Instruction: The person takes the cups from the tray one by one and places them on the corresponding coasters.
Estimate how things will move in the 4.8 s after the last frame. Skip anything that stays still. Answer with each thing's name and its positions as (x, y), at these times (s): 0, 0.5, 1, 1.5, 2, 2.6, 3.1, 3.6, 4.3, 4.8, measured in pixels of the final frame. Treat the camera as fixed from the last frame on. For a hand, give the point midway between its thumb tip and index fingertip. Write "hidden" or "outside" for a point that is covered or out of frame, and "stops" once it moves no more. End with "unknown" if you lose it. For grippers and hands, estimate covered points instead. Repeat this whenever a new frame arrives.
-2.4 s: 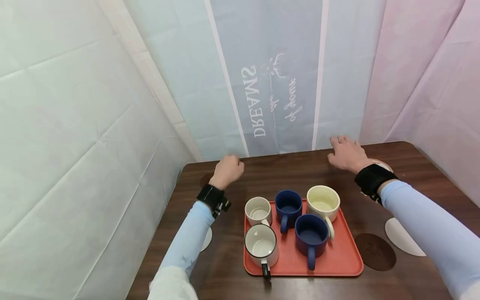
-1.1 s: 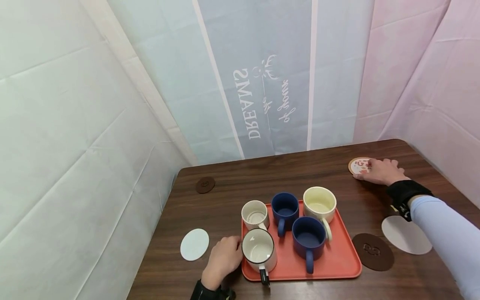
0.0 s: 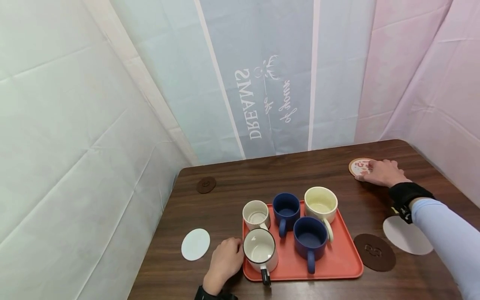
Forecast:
round light gray coaster: (408, 235) (408, 235) (408, 235) (408, 235) (408, 235) (408, 235) (406, 233) (406, 233) (402, 231) (396, 227)
right hand: (372, 171) (371, 172) (371, 173) (371, 173) (369, 173) (373, 205) (401, 238) (410, 242) (411, 239) (404, 234)

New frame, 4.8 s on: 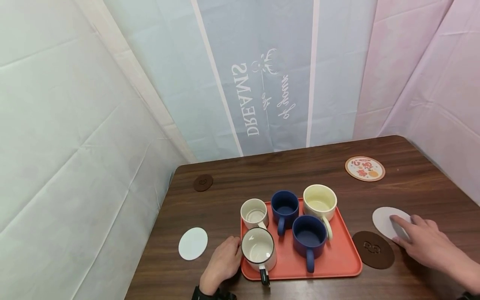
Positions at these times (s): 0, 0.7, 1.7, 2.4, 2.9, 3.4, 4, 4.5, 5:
round light gray coaster: (395, 224) (386, 219) (360, 202) (346, 192) (339, 187) (332, 181) (326, 176) (323, 173) (323, 172)
right hand: (403, 232) (395, 227) (368, 210) (353, 200) (345, 194) (338, 187) (330, 181) (329, 178) (333, 179)

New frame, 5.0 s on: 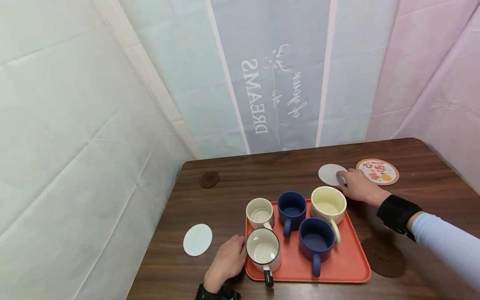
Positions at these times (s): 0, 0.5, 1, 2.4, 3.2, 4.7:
right hand: (344, 182) (344, 181) (362, 178) (381, 180) (347, 183) (362, 218)

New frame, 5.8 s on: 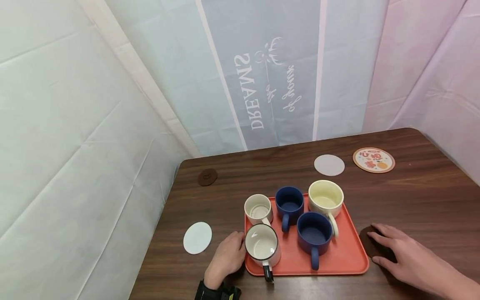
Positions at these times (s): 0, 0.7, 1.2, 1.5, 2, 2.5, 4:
larger dark brown coaster: (380, 244) (380, 231) (377, 218) (374, 211) (357, 196) (336, 186) (309, 179)
right hand: (378, 252) (385, 238) (383, 229) (381, 221) (364, 206) (342, 199) (332, 187)

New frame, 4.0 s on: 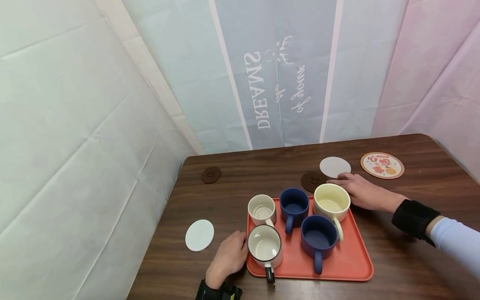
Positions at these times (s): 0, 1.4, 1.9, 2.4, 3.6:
larger dark brown coaster: (315, 182) (305, 175) (301, 174) stops
right hand: (339, 192) (327, 189) (323, 187) (320, 186) (338, 190)

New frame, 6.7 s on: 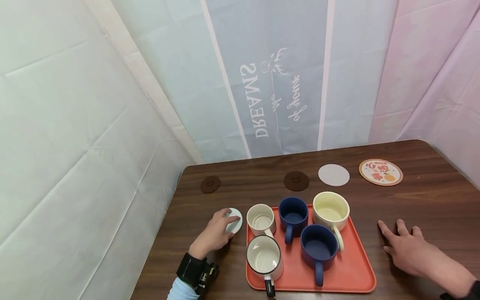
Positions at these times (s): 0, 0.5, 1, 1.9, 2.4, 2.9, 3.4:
round pale blue-white coaster: (231, 221) (239, 211) (247, 203) (258, 192) (261, 188) stops
left hand: (239, 230) (248, 220) (254, 211) (266, 199) (269, 195) stops

